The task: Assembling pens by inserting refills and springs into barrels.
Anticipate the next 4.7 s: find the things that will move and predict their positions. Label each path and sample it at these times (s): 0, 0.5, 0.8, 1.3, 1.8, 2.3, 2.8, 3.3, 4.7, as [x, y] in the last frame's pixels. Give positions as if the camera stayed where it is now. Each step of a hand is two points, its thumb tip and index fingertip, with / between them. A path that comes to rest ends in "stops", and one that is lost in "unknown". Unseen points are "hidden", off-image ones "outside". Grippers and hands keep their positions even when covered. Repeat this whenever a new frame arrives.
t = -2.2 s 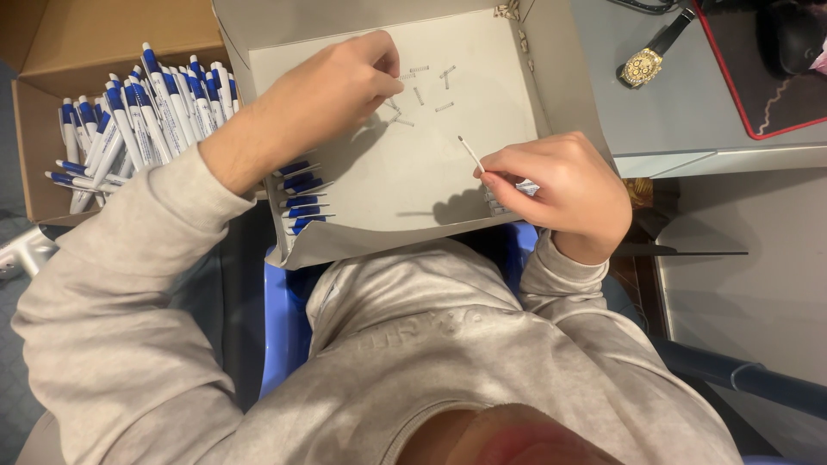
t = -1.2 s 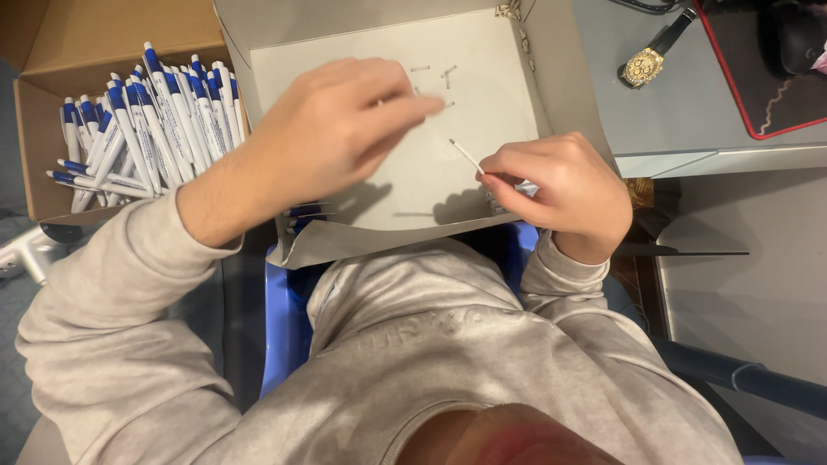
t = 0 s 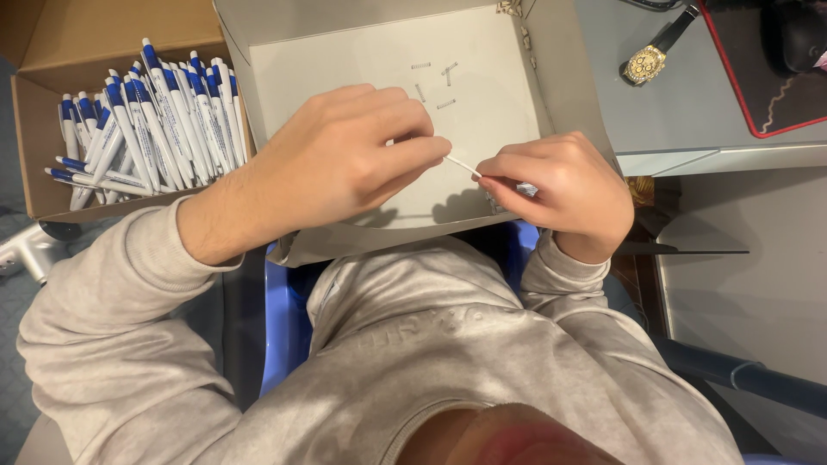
thin white ink refill: [469, 168] [466, 180] [468, 190] [471, 187] [328, 196] [309, 183] [310, 189] [305, 185] hidden
small metal spring: [447, 156] [458, 179] [435, 181] [394, 185] [353, 190] [334, 167] [339, 175] [331, 170] hidden
white pen barrel: hidden hidden hidden hidden [528, 172] [528, 172] [518, 168] [510, 137] [449, 185]
left hand: [420, 134]/[429, 148] [432, 153]/[426, 179] [456, 188]/[450, 192] [468, 199]/[451, 190] [347, 197]/[359, 190] [333, 171]/[339, 176] [333, 181]/[342, 186] [326, 177]/[333, 167] [422, 182]/[412, 180]
right hand: [483, 176]/[487, 179] [477, 182]/[480, 179] [476, 184]/[476, 185] [484, 180]/[477, 177] [519, 127]/[521, 126] [516, 164]/[512, 153] [516, 173]/[518, 165] [507, 144]/[517, 132] [447, 179]/[448, 173]

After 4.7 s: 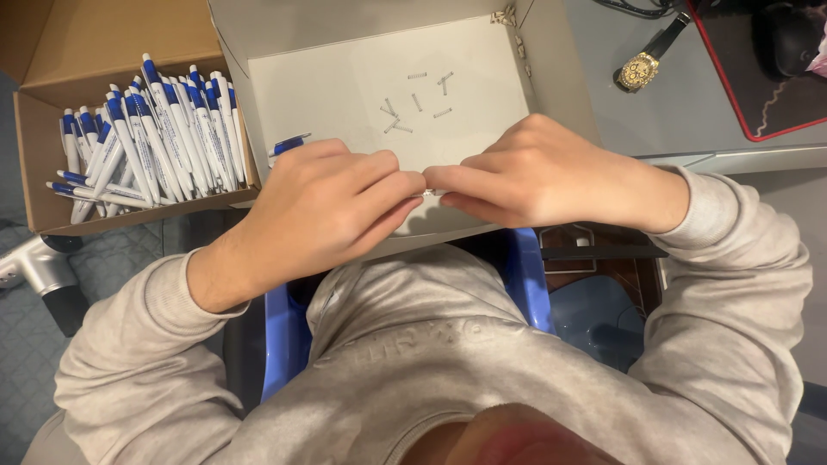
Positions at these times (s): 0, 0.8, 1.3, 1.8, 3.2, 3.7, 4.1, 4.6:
left hand: [419, 189]/[409, 188] [434, 186]/[422, 193] [451, 209]/[456, 171] [393, 265]/[403, 268] [396, 384]/[423, 374] [396, 375]/[446, 346] [451, 285]/[460, 246] [443, 181]/[429, 200]
right hand: [445, 186]/[445, 180] [438, 204]/[449, 189] [441, 200]/[445, 193] [443, 198]/[423, 183] [442, 197]/[433, 187] [444, 195]/[433, 187] [445, 197]/[420, 183] [443, 211]/[452, 199]

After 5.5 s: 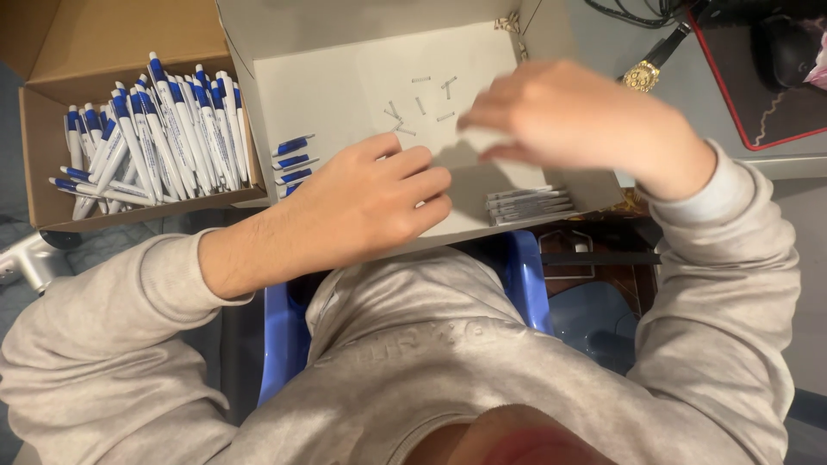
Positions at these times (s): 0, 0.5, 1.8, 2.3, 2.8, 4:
left hand: [417, 174]/[410, 208] [423, 176]/[413, 202] [428, 192]/[429, 204] [424, 196]/[432, 206] stops
right hand: [491, 160]/[469, 134] [520, 63]/[522, 61] [527, 73]/[519, 80] [526, 75]/[516, 75] [521, 71]/[514, 73] [529, 75]/[525, 75]

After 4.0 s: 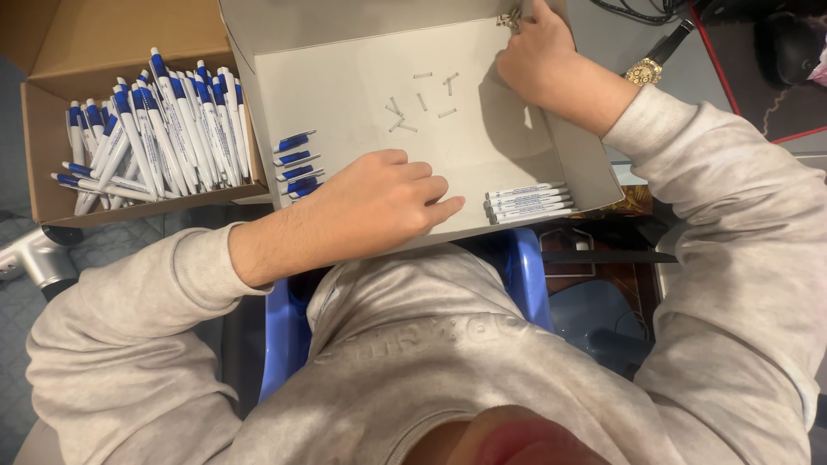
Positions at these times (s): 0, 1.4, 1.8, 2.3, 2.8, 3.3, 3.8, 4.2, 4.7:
white pen barrel: hidden [433, 190] [423, 188] [417, 190] [413, 189] [413, 189] hidden hidden hidden
small metal pen tip: hidden hidden [439, 168] [430, 186] [428, 185] [427, 185] hidden hidden hidden
left hand: [421, 192]/[427, 207] [443, 192]/[414, 198] [444, 195]/[419, 192] [447, 195]/[405, 196] [434, 195]/[425, 190] [430, 194]/[423, 194] [386, 178]/[386, 168] [308, 135]/[307, 134] [324, 137]/[304, 131]
right hand: [530, 73]/[526, 73] [467, 158]/[477, 165] [459, 170]/[463, 174] [445, 189]/[453, 188] [445, 182]/[451, 190] [445, 186]/[446, 194] [445, 180]/[459, 190] [444, 189]/[426, 183] [439, 201]/[418, 192]

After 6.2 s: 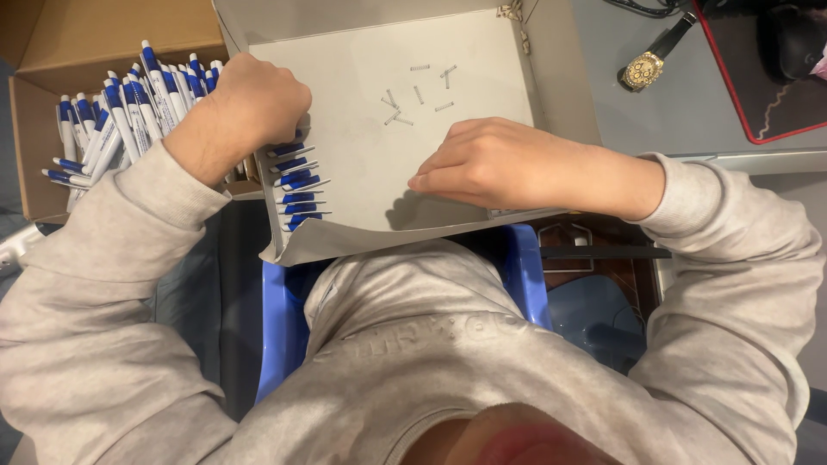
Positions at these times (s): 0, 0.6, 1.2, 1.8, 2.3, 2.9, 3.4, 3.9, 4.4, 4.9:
white pen barrel: hidden hidden [490, 166] [489, 167] [488, 167] hidden hidden hidden hidden [466, 168]
blue pen top with clicker: [295, 133] [317, 106] [392, 158] [397, 161] [396, 158] [399, 159] [405, 171] [414, 172] stops
left hand: [273, 113]/[272, 123] [312, 112]/[306, 99] [398, 168]/[389, 146] [403, 171]/[392, 148] [399, 163]/[386, 148] [403, 167]/[388, 149] [410, 177]/[399, 162] [417, 183]/[409, 162] [420, 185]/[415, 163] [420, 181]/[423, 164]
right hand: [428, 195]/[414, 185] [426, 194]/[431, 190] [447, 151]/[417, 147] [442, 168]/[423, 152] [438, 163]/[428, 151] [440, 167]/[429, 152] [436, 180]/[424, 161] [441, 181]/[432, 174] [457, 164]/[438, 176] [443, 179]/[444, 161]

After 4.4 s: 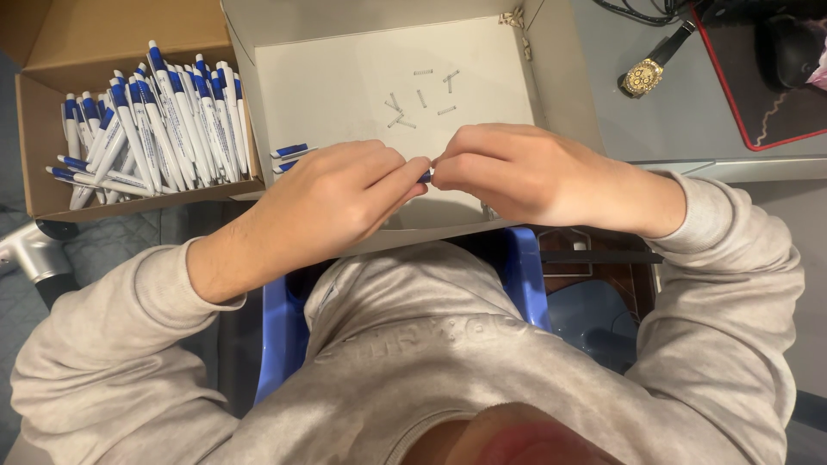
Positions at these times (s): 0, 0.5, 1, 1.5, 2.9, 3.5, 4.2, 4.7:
white pen barrel: hidden [468, 172] [461, 169] [465, 187] [444, 192] [442, 180] [455, 172] [456, 184]
blue pen top with clicker: [423, 177] [421, 176] [390, 178] [395, 201] [366, 182] [363, 193] [379, 188] [381, 198]
left hand: [422, 188]/[417, 166] [422, 184]/[425, 167] [397, 184]/[404, 173] [402, 209]/[406, 185] [381, 182]/[390, 169] [388, 190]/[389, 174] [400, 193]/[403, 173] [402, 198]/[407, 179]
right hand: [458, 168]/[439, 179] [445, 182]/[446, 165] [486, 185]/[477, 153] [518, 175]/[510, 169] [467, 200]/[458, 187] [486, 174]/[480, 161] [500, 165]/[490, 169] [504, 169]/[498, 195]

